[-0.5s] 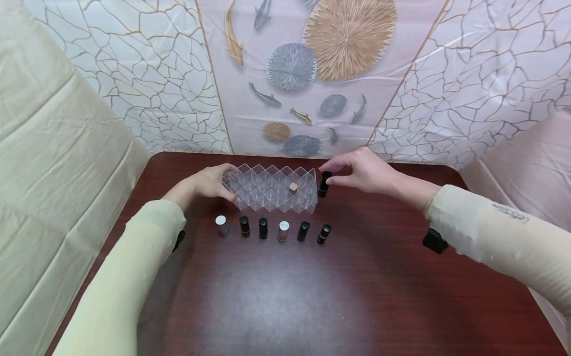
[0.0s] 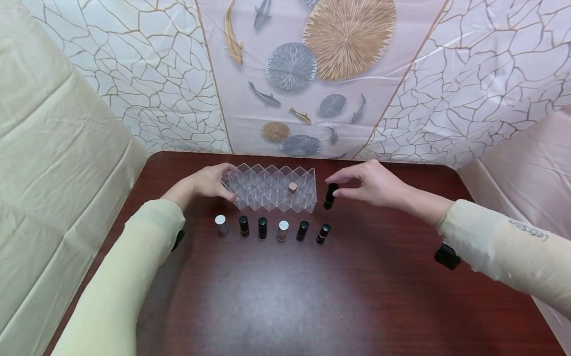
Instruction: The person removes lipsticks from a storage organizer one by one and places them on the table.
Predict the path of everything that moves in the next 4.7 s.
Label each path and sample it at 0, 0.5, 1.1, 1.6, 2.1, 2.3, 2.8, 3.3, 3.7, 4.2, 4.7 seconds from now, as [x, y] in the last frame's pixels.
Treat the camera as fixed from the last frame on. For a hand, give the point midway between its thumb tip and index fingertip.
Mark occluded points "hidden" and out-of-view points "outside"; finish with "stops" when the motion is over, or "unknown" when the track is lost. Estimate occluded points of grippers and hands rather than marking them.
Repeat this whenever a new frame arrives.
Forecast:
black lipstick tube: [330, 196] [340, 215] [341, 228] [340, 234] stops
right hand: [336, 189] [347, 207] [348, 221] [348, 227] [349, 228] [349, 229] [346, 220] [339, 204] [328, 193] [313, 185] [303, 184]

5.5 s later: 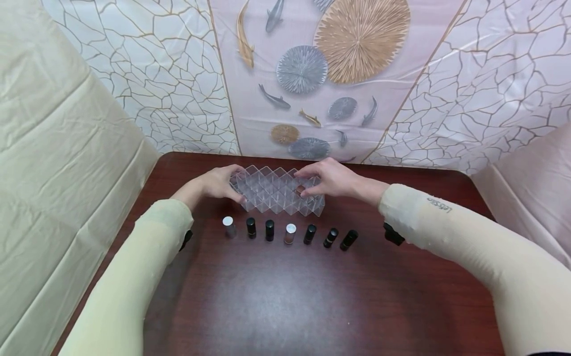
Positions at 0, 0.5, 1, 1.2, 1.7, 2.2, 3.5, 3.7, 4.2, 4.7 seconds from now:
rose-gold lipstick tube: [299, 193] [299, 193] [300, 192] [300, 192] [300, 191] [302, 188] [330, 189] [338, 193] [358, 205] [369, 220]
right hand: [304, 186] [302, 188] [301, 191] [302, 190] [302, 189] [304, 183] [335, 179] [343, 184] [365, 195] [377, 209]

